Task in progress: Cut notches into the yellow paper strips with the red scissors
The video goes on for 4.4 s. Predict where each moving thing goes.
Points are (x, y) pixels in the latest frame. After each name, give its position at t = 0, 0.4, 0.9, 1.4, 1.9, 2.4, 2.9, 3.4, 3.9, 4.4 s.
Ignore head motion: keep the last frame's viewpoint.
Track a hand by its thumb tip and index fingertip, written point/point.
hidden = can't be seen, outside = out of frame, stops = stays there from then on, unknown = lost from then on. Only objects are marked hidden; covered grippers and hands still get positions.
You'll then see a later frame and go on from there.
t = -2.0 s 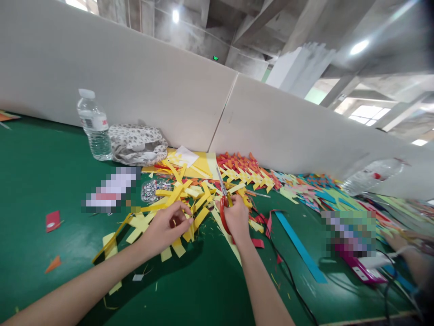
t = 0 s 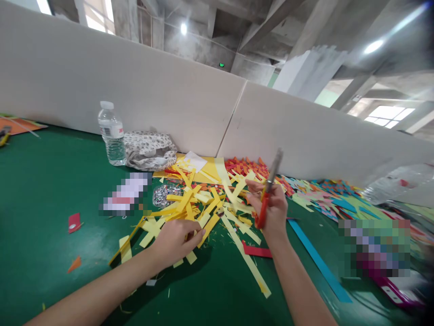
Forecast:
red-handled scissors: (267, 190) (242, 214) (238, 223) (249, 226) (227, 221) (239, 216) (241, 217) (245, 218) (241, 218) (236, 219)
pale yellow paper strip: (233, 195) (214, 224) (208, 219) (206, 213) (206, 225) (209, 221) (214, 221) (215, 217) stops
left hand: (203, 230)/(198, 244) (187, 205)/(193, 190) (200, 219)/(207, 207) (198, 216)/(201, 217) (208, 235)/(206, 227) (207, 228)/(202, 221) (207, 229)/(209, 228) (203, 222)/(203, 221) (207, 228)/(204, 219) (207, 229)/(204, 214)
right hand: (250, 196)/(260, 190) (228, 222)/(227, 216) (222, 233)/(219, 220) (229, 229)/(229, 217) (207, 226)/(222, 219) (217, 220)/(232, 214) (223, 214)/(232, 212) (222, 216)/(231, 211) (220, 218)/(233, 212) (216, 219)/(230, 214)

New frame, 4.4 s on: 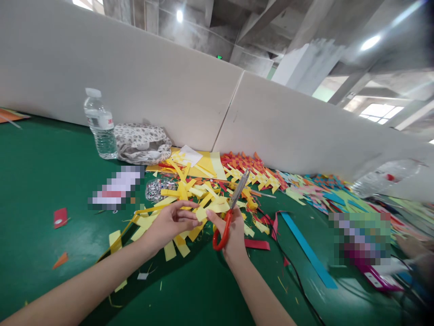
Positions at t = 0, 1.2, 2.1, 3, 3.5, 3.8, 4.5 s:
red-handled scissors: (230, 212) (240, 206) (222, 212) (223, 214) (220, 214) (214, 219) (204, 221)
pale yellow paper strip: (210, 211) (202, 207) (192, 208) (198, 214) (193, 202) (189, 200) (180, 193)
left hand: (200, 222)/(198, 207) (188, 204)/(190, 201) (181, 193)/(179, 191) (201, 216)/(198, 220) (199, 214)/(195, 216) (196, 209)/(192, 213) (187, 202)/(186, 205)
right hand: (209, 211)/(224, 207) (220, 205)/(232, 204) (203, 220)/(216, 211) (201, 220)/(216, 212) (200, 222)/(216, 213) (203, 222)/(214, 211) (199, 227)/(209, 216)

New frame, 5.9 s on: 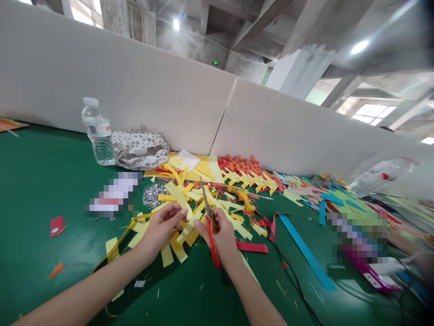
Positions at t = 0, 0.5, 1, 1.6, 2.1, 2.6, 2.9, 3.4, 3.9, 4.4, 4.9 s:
red-handled scissors: (210, 222) (211, 220) (204, 225) (202, 226) (201, 227) (207, 224) (212, 219) (209, 220) (207, 224) (200, 226) (199, 227)
pale yellow paper strip: (182, 202) (187, 206) (178, 201) (178, 203) (179, 202) (182, 204) (187, 208) (187, 210) (183, 207) (179, 205) (178, 205)
left hand: (189, 210)/(185, 214) (192, 215)/(189, 219) (186, 209)/(185, 210) (187, 211)/(185, 210) (186, 212)/(184, 212) (189, 214)/(186, 215) (195, 219)/(190, 219) (190, 212)/(187, 214) (186, 209)/(183, 209) (180, 205)/(178, 205) (179, 205)/(176, 206)
right hand: (198, 226)/(207, 221) (198, 226)/(208, 218) (199, 232)/(209, 217) (196, 233)/(207, 218) (195, 233)/(207, 219) (198, 227)/(208, 223) (196, 225)/(208, 218) (194, 227)/(207, 220) (197, 226)/(207, 217) (194, 233)/(205, 218) (194, 234)/(204, 219)

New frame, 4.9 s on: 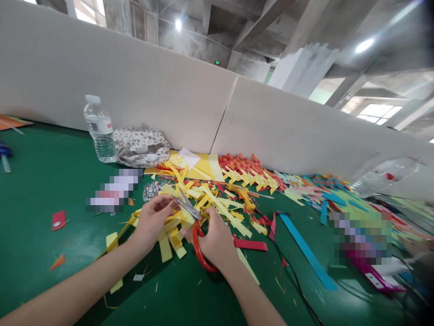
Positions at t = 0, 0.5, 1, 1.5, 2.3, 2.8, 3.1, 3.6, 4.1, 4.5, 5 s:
red-handled scissors: (199, 224) (198, 223) (198, 224) (198, 223) (209, 218) (206, 218) (207, 218) (210, 216) (204, 221) (202, 223) (206, 218)
pale yellow paper strip: (178, 201) (178, 201) (176, 200) (177, 198) (187, 205) (186, 209) (186, 210) (186, 208) stops
left hand: (179, 201)/(175, 202) (180, 200)/(177, 200) (180, 201)/(178, 202) (180, 200)/(178, 202) (189, 209)/(187, 209) (184, 206)/(184, 205) (184, 205)/(184, 205) (183, 203)/(183, 203) (181, 201)/(181, 201) (178, 199)/(176, 198) (183, 205)/(180, 200)
right hand: (193, 230)/(203, 216) (194, 231)/(203, 218) (194, 230)/(203, 220) (193, 230)/(203, 221) (191, 225)/(204, 217) (189, 231)/(203, 220) (189, 231)/(202, 219) (193, 227)/(206, 216) (197, 226)/(209, 213) (195, 229)/(205, 214) (199, 222)/(211, 212)

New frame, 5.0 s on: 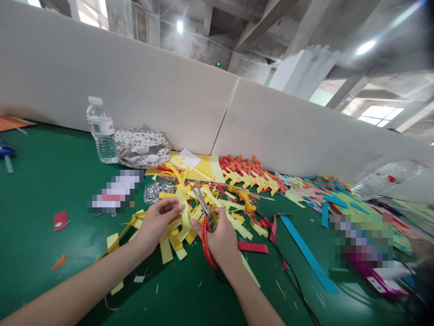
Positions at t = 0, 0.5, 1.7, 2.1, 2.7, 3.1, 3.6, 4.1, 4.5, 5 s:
red-handled scissors: (207, 220) (210, 220) (214, 215) (212, 217) (223, 213) (237, 209) (242, 210) (231, 212) stops
pale yellow paper strip: (184, 208) (185, 208) (190, 213) (190, 213) (194, 208) (200, 205) (204, 209) (193, 236) (197, 237) (200, 234)
left hand: (184, 206)/(181, 202) (186, 209)/(183, 204) (180, 201)/(181, 201) (181, 201)/(181, 201) (179, 200)/(179, 199) (184, 204)/(184, 203) (189, 212)/(187, 212) (196, 230)/(196, 233) (199, 238)/(197, 239) (199, 243)/(196, 241)
right hand: (200, 223)/(211, 214) (196, 224)/(206, 218) (199, 224)/(210, 215) (196, 227)/(207, 217) (207, 215)/(218, 210) (220, 209)/(232, 207) (225, 206)/(234, 207) (212, 217)/(222, 212) stops

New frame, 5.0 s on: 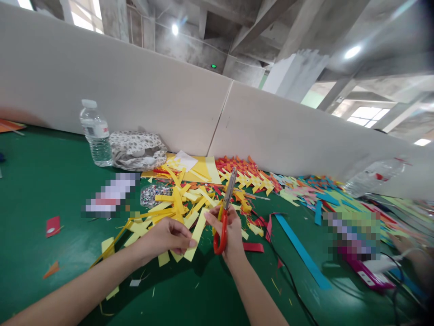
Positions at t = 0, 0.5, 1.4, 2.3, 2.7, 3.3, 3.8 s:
red-handled scissors: (225, 211) (213, 217) (217, 215) (200, 225) (198, 228) stops
pale yellow paper strip: (196, 235) (193, 229) (193, 241) (180, 206) stops
left hand: (195, 244)/(193, 242) (192, 224)/(191, 222) (195, 237)/(192, 234) (181, 208)/(180, 208) stops
right hand: (206, 215)/(219, 210) (195, 230)/(207, 217) (197, 224)/(211, 214) (194, 232)/(203, 217) (193, 235)/(201, 220) (191, 235)/(201, 223) (191, 233)/(201, 225)

